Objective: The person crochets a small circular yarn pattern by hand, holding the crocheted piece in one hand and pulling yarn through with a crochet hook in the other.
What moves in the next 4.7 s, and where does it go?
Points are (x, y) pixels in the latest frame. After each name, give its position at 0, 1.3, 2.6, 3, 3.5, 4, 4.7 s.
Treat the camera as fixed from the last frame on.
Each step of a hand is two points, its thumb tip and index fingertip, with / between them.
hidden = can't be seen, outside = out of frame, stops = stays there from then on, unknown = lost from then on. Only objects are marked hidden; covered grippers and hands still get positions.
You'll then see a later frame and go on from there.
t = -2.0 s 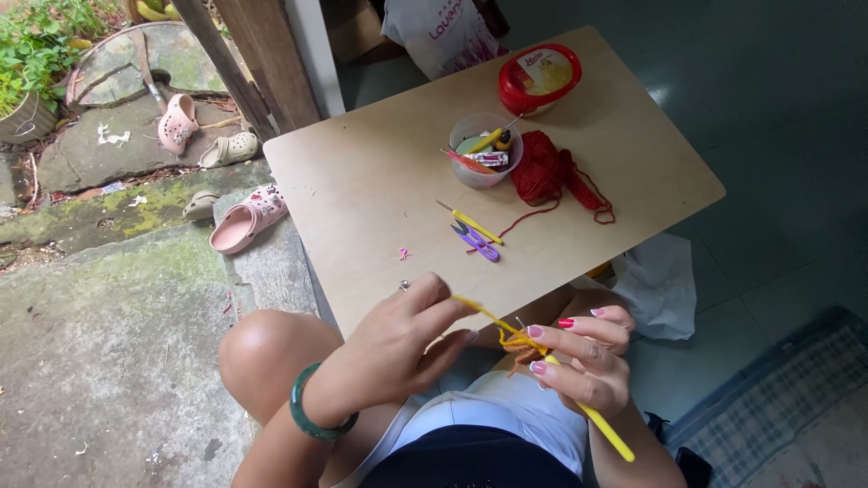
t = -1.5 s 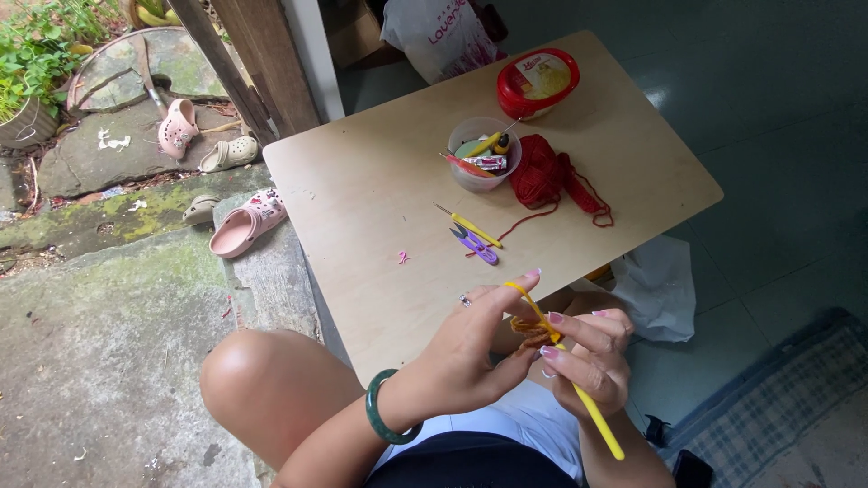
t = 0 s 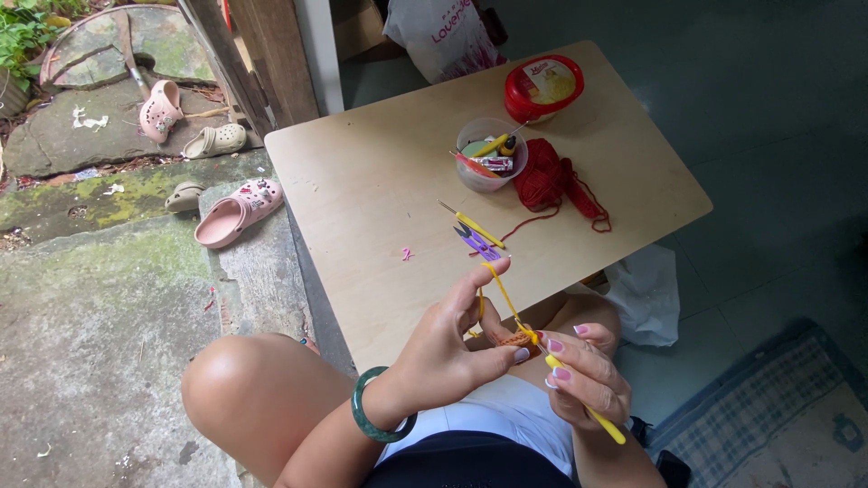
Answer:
yellow-handled crochet hook: (586, 404) (611, 386) (606, 373) (608, 395) (628, 401) (644, 353) (638, 383)
round orange crochet piece with yellow yarn: (517, 339) (509, 322) (509, 338) (517, 332) (535, 335) (528, 338) (527, 317)
left hand: (522, 360)/(511, 259) (509, 329)/(520, 261) (523, 343)/(535, 285) (529, 342)/(543, 298) (542, 351)/(555, 304) (533, 351)/(552, 301) (535, 333)/(545, 299)
right hand: (552, 382)/(550, 377) (565, 365)/(569, 360) (557, 360)/(571, 354) (562, 366)/(579, 361) (591, 365)/(602, 370) (611, 350)/(598, 345) (596, 368)/(588, 364)

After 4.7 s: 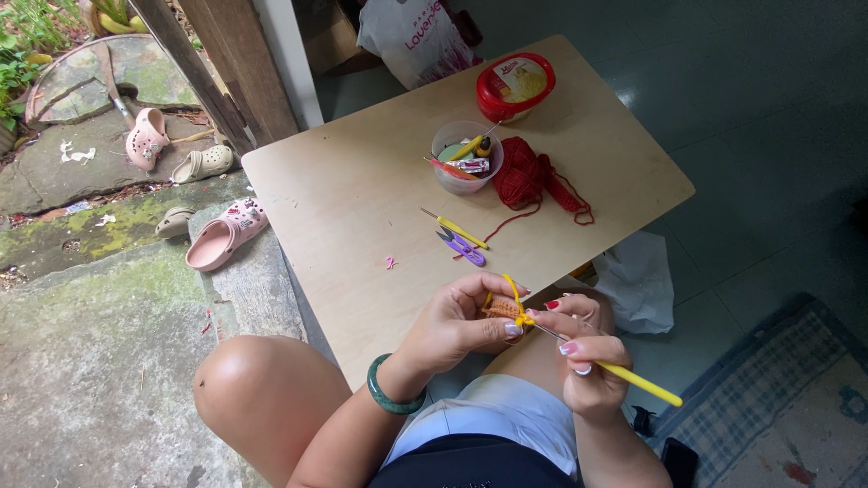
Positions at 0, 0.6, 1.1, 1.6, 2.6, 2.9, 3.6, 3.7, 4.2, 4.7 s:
yellow-handled crochet hook: (613, 369) (613, 384) (598, 404) (599, 385) (609, 387) (610, 390) (618, 375) (617, 365) (609, 353) (594, 387)
round orange crochet piece with yellow yarn: (503, 312) (507, 321) (516, 329) (528, 332) (527, 343) (526, 344) (527, 338) (524, 335) (519, 332) (534, 332)
left hand: (511, 327)/(519, 293) (515, 334)/(518, 317) (527, 340)/(522, 328) (519, 327)/(520, 310) (523, 337)/(526, 322) (522, 339)/(527, 324) (535, 348)/(540, 289) (532, 346)/(534, 286) (523, 340)/(536, 296) (537, 348)/(540, 290)
right hand: (572, 357)/(564, 354) (569, 359)/(565, 366) (561, 355)/(557, 364) (564, 355)/(560, 360) (575, 373)/(564, 370) (577, 376)/(563, 373) (577, 354)/(572, 353) (580, 353)/(570, 348) (567, 346)/(564, 342) (567, 348)/(556, 353)

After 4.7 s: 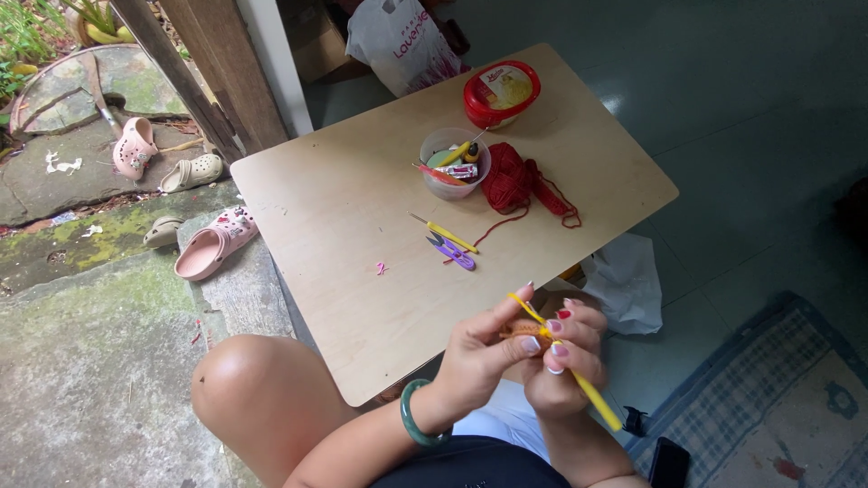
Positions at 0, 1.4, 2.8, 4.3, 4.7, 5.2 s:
yellow-handled crochet hook: (586, 385) (608, 349) (607, 350) (605, 347) (602, 330) (600, 337)
round orange crochet piece with yellow yarn: (526, 332) (495, 332) (513, 335) (500, 347) (491, 350) (514, 337)
left hand: (530, 348)/(531, 291) (496, 322)/(517, 278) (520, 333)/(533, 290) (508, 332)/(525, 288) (502, 332)/(525, 294) (518, 333)/(532, 289)
right hand: (559, 347)/(548, 352) (568, 340)/(565, 336) (562, 346)/(563, 330) (577, 348)/(571, 336) (582, 338)/(572, 326) (559, 334)/(558, 320)

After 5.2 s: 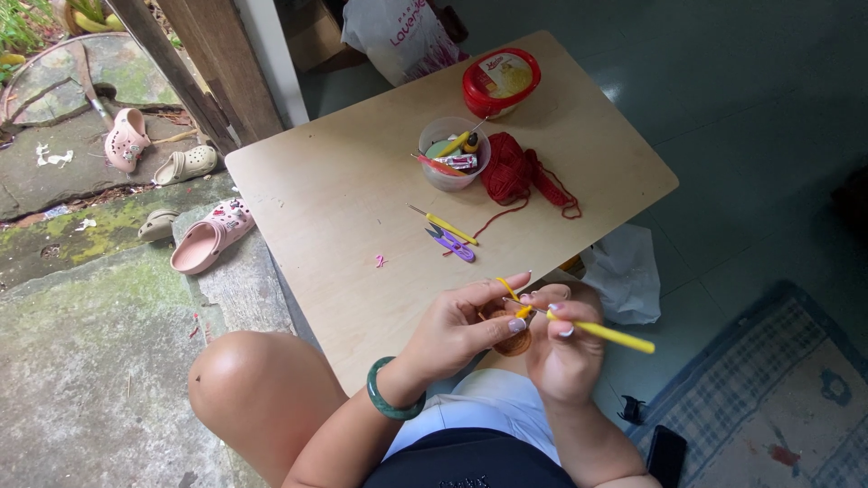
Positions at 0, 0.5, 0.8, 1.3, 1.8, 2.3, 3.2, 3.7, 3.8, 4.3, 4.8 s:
yellow-handled crochet hook: (597, 329) (597, 318) (591, 347) (600, 331) (575, 365) (594, 313) (594, 309) stops
round orange crochet piece with yellow yarn: (510, 331) (509, 328) (505, 318) (531, 326) (526, 314) (536, 330) (524, 314) (528, 311) (530, 317) (521, 318) (529, 322)
left hand: (514, 326)/(528, 282) (522, 335)/(528, 283) (521, 321)/(526, 274) (533, 326)/(515, 250) (529, 320)/(523, 279) (530, 326)/(514, 250) (526, 321)/(503, 242) (530, 324)/(499, 238) (527, 325)/(494, 232) (516, 320)/(486, 227) (529, 327)/(490, 225)
right hand: (556, 327)/(554, 313) (567, 316)/(553, 306) (546, 328)/(533, 317) (578, 319)/(574, 314) (538, 335)/(538, 333) (581, 312)/(577, 306) (583, 313)/(572, 307) (584, 308)/(575, 299) (585, 306)/(575, 299) (575, 299)/(563, 294) (569, 302)/(560, 293)

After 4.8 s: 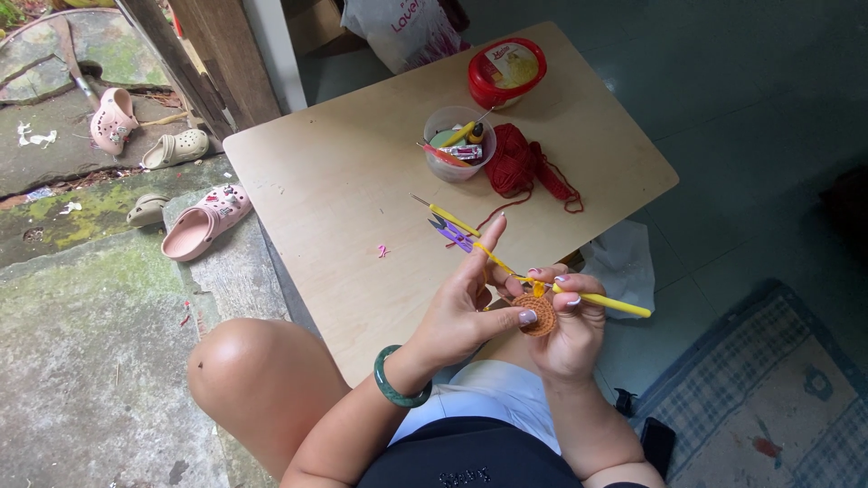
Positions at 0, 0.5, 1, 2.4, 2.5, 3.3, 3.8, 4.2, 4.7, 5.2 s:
yellow-handled crochet hook: (597, 300) (594, 293) (590, 282) (581, 283) (581, 284) (572, 279) (581, 284) (579, 285) (581, 284) (603, 299)
round orange crochet piece with yellow yarn: (534, 314) (534, 313) (530, 305) (527, 298) (527, 298) (514, 311) (509, 317) (508, 316) (512, 331) (511, 324)
left hand: (535, 320)/(498, 216) (523, 318)/(506, 222) (491, 324)/(487, 292) (524, 302)/(508, 235) (524, 304)/(507, 233) (516, 307)/(513, 245) (514, 318)/(520, 256) (513, 315)/(518, 258) (515, 321)/(522, 267) (512, 317)/(520, 272)
right hand: (575, 296)/(566, 287) (585, 299)/(572, 292) (581, 283)/(570, 276) (572, 283)/(564, 275) (570, 283)/(563, 274) (568, 281)/(555, 274) (570, 290)/(556, 283) (574, 292)/(558, 282) (579, 296)/(563, 290) (581, 313)/(570, 308)

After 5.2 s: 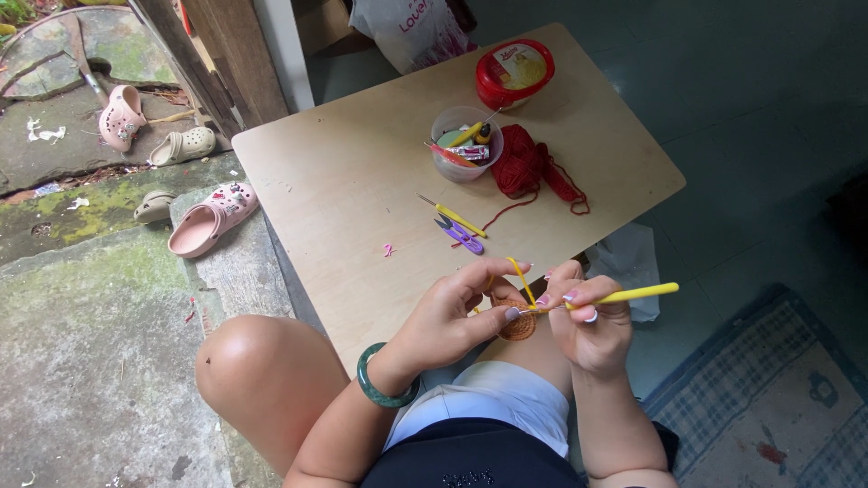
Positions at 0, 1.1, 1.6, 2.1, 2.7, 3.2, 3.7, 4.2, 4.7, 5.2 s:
yellow-handled crochet hook: (608, 298) (621, 368) (611, 379) (606, 388) (626, 346) (629, 308) (615, 293) (607, 288) stops
round orange crochet piece with yellow yarn: (515, 323) (515, 316) (512, 311) (526, 316) (538, 332) (548, 332) (542, 328) (543, 335) (541, 331) (538, 330)
left hand: (516, 316)/(525, 270) (518, 311)/(522, 268) (514, 313)/(520, 261) (523, 324)/(525, 263) (520, 315)/(534, 270) (535, 339)/(546, 285) (526, 335)/(541, 274) (537, 336)/(544, 279) (540, 342)/(541, 270) (539, 333)/(537, 269)
right hand: (586, 312)/(574, 307) (559, 351)/(553, 343) (552, 329)/(558, 336) (563, 350)/(563, 351) (607, 357)/(592, 348) (617, 328)/(611, 328) (609, 314)/(600, 315) (608, 311)/(596, 309) stops

